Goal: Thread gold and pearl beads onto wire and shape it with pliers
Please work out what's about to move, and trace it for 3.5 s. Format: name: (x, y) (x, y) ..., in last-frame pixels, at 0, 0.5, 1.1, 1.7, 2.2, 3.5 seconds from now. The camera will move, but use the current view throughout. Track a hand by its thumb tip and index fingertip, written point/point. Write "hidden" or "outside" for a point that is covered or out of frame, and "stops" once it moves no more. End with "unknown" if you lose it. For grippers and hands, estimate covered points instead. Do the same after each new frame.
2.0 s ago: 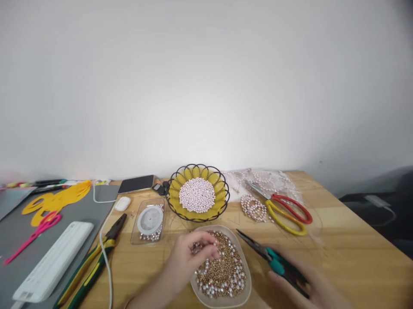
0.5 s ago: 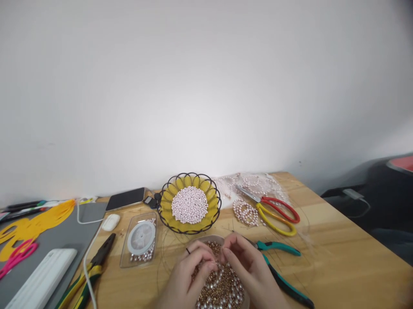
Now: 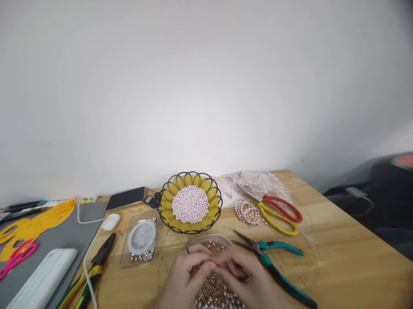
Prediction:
wire strand of pearl and gold beads: (214, 264) (215, 267) (214, 267) (215, 272) (218, 274) (259, 297)
left hand: (213, 260)/(220, 273) (210, 260)/(213, 275) (209, 262)/(212, 274) (209, 268)/(209, 280) (215, 268)/(212, 281) (209, 257)/(207, 272)
right hand: (212, 264)/(212, 270) (216, 263)/(213, 270) (213, 263)/(214, 273) (213, 270)/(214, 274) (219, 275)/(218, 278) (258, 245)/(253, 250)

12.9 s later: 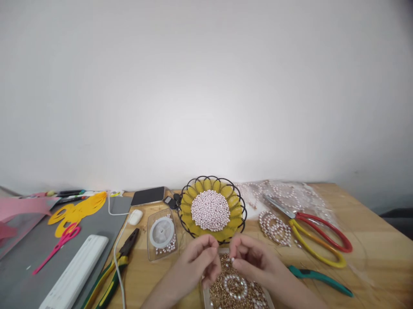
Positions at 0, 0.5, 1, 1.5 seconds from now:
wire strand of pearl and gold beads: (235, 286) (236, 287) (240, 292) (240, 295)
left hand: (224, 246)/(216, 258) (228, 253)/(219, 269) (231, 264)/(225, 263) (226, 257)/(229, 268)
right hand: (233, 260)/(234, 264) (231, 254)/(233, 259) (236, 254)/(236, 258) (232, 252)/(225, 249)

